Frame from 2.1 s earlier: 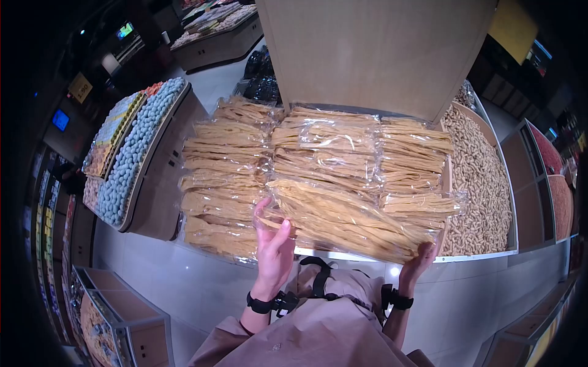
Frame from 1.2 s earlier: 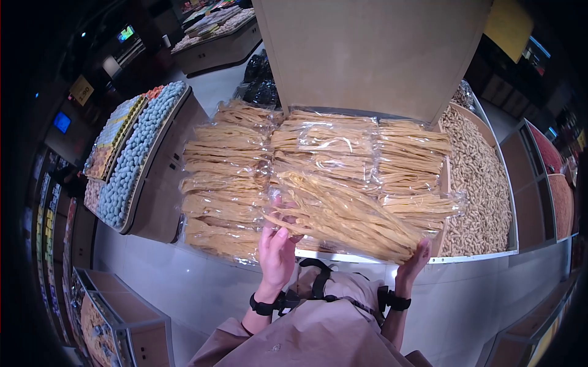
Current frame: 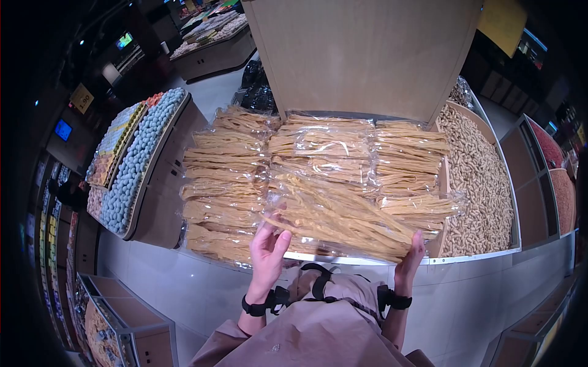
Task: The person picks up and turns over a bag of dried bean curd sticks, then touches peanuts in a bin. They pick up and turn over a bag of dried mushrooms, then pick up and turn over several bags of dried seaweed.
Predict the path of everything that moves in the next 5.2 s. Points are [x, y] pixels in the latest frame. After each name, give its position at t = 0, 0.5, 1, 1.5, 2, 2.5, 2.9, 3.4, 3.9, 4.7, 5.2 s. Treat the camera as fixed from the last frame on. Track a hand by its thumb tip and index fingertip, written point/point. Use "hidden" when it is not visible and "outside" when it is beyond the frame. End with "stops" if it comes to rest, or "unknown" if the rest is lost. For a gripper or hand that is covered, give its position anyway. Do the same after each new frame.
clear bag of dried bean curd sticks: [341, 220] [341, 221] [340, 223] [340, 224] [343, 224] [334, 222] [321, 234] [315, 226] [306, 228] [312, 220] [311, 211]
left hand: [289, 233]/[283, 210] [289, 238]/[289, 219] [293, 246]/[292, 228] [294, 247]/[291, 234] [296, 243]/[294, 228] [309, 244]/[307, 227] [311, 253]/[314, 231] [303, 239]/[305, 232] [304, 254]/[305, 243] [291, 245]/[287, 231] [286, 236]/[284, 230]
right hand: [420, 232]/[411, 233] [421, 235]/[409, 233] [421, 236]/[409, 234] [422, 237]/[410, 233] [425, 236]/[413, 230] [424, 247]/[430, 235] [403, 252]/[419, 237] [393, 256]/[403, 255] [395, 245]/[398, 228] [395, 242]/[404, 225] [392, 238]/[404, 222]

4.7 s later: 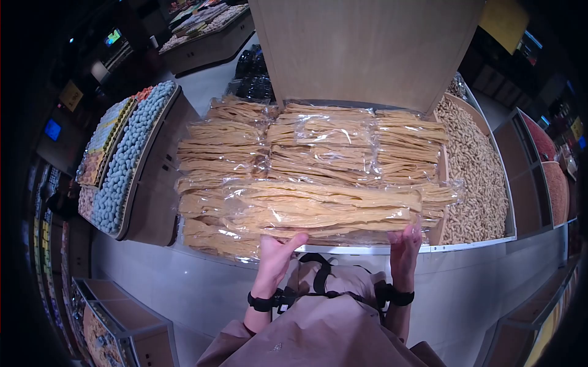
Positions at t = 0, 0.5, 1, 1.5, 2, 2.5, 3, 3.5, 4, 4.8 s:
clear bag of dried bean curd sticks: [324, 208] [324, 201] [326, 194] [331, 198] [335, 206] [337, 207] [323, 210] [321, 214] [321, 216] [317, 212]
left hand: [305, 235]/[299, 221] [298, 226]/[296, 220] [297, 220]/[286, 211] [287, 215]/[287, 210] [291, 221]/[288, 215] [292, 220]/[289, 220] [284, 223]/[277, 211] [303, 237]/[283, 217] [306, 242]/[279, 221] [309, 241]/[277, 220]
right hand: [407, 229]/[413, 212] [405, 224]/[414, 209] [404, 225]/[416, 207] [412, 222]/[421, 209] [417, 228]/[422, 216] [419, 231]/[425, 216] [399, 240]/[411, 217] [391, 243]/[401, 224] [381, 249]/[399, 225] [373, 250]/[394, 223]

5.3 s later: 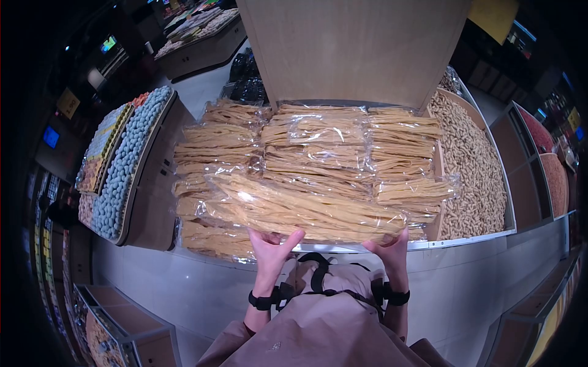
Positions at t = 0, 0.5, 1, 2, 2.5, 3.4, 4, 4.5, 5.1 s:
clear bag of dried bean curd sticks: [308, 209] [311, 209] [326, 224] [324, 196] [339, 197] stops
clear bag of dried bean curd sticks: [414, 191] [414, 191] [414, 191] [414, 191] [414, 191] [414, 191] [425, 191] [433, 198] [406, 194]
left hand: [300, 233]/[268, 213] [283, 224]/[264, 212] [296, 230]/[296, 239] [319, 217]/[307, 202] [332, 217]/[326, 195] [355, 215]/[345, 205] [425, 206]/[436, 181] [432, 208]/[439, 189] [468, 200]/[442, 173]
right hand: [365, 244]/[387, 214] [379, 236]/[397, 216] [392, 240]/[399, 225] [365, 205]/[384, 190] [366, 211]/[381, 202] [424, 241]/[421, 238] [493, 276]/[491, 271] [491, 234]/[489, 229] [464, 201]/[451, 200]

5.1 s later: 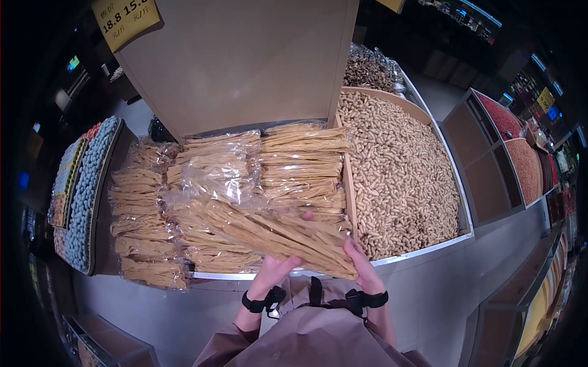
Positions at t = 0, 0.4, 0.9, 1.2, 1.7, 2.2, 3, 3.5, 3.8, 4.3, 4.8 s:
clear bag of dried bean curd sticks: [271, 234] [287, 237] [285, 234] [288, 244] [285, 252] [289, 239] [292, 238] [285, 234] [277, 236] stops
left hand: [302, 261]/[291, 217] [272, 246]/[255, 222] [271, 253]/[251, 218] [261, 269]/[252, 236] [237, 253]/[240, 233] [264, 254]/[256, 229] [245, 242]/[251, 233] [232, 242]/[226, 226] [238, 239]/[226, 228] [214, 233]/[228, 229] [224, 238]/[229, 229]
right hand: [345, 240]/[334, 235] [364, 244]/[381, 216] [392, 237]/[382, 222] [386, 258]/[384, 228] [377, 240]/[368, 214] [368, 259]/[375, 232] [359, 263]/[380, 234] [395, 286]/[379, 233] [373, 257]/[372, 234] [358, 256]/[369, 236] [363, 257]/[367, 231]

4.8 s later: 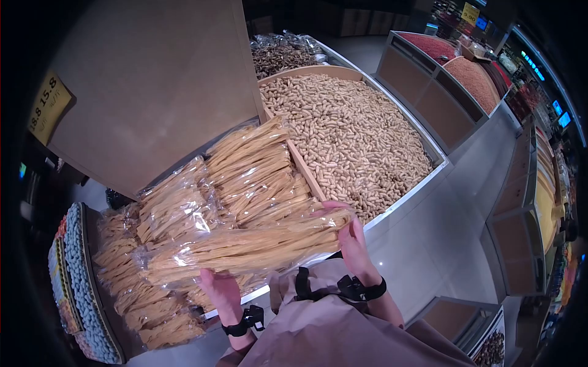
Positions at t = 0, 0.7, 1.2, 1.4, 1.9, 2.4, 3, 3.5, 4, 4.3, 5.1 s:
clear bag of dried bean curd sticks: [250, 247] [248, 241] [240, 238] [236, 238] [251, 228] [251, 225] [254, 224] [258, 225] [263, 227] [268, 228] [268, 234]
left hand: [200, 271]/[202, 260] [220, 262]/[212, 238] [216, 260]/[209, 236] [222, 262]/[208, 238] [230, 254]/[222, 242] [219, 254]/[197, 253] [214, 256]/[199, 252] [219, 257]/[191, 257] [224, 260]/[203, 266] [229, 261]/[208, 267] [229, 271]/[207, 273]
right hand: [332, 232]/[327, 205] [338, 231]/[349, 209] [332, 228]/[346, 199] [337, 217]/[332, 191] [344, 205]/[340, 192] [351, 203]/[343, 190] [351, 205]/[345, 191] [355, 206]/[347, 193] [358, 205]/[350, 193] [363, 207]/[355, 195] [366, 210]/[356, 197]

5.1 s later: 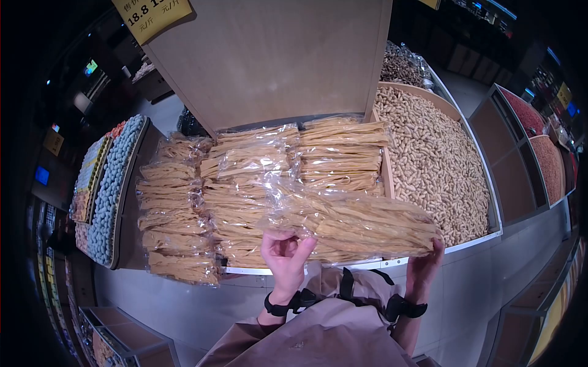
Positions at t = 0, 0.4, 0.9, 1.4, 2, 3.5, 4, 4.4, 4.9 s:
clear bag of dried bean curd sticks: [356, 224] [356, 223] [351, 226] [349, 229] [347, 239] [343, 253] [334, 249] [333, 254] [330, 264]
left hand: [311, 242]/[286, 234] [284, 233]/[261, 222] [277, 233]/[261, 224] [268, 231]/[255, 224] [221, 243]/[252, 206] [272, 221]/[298, 213] [258, 230]/[270, 211] [262, 239]/[285, 212] [326, 250]/[328, 237]
right hand: [439, 241]/[434, 226] [442, 241]/[436, 225] [439, 241]/[436, 226] [443, 242]/[435, 223] [446, 245]/[444, 221] [440, 247]/[438, 226] [426, 238]/[418, 223] [422, 235]/[409, 225] [423, 237]/[420, 222]

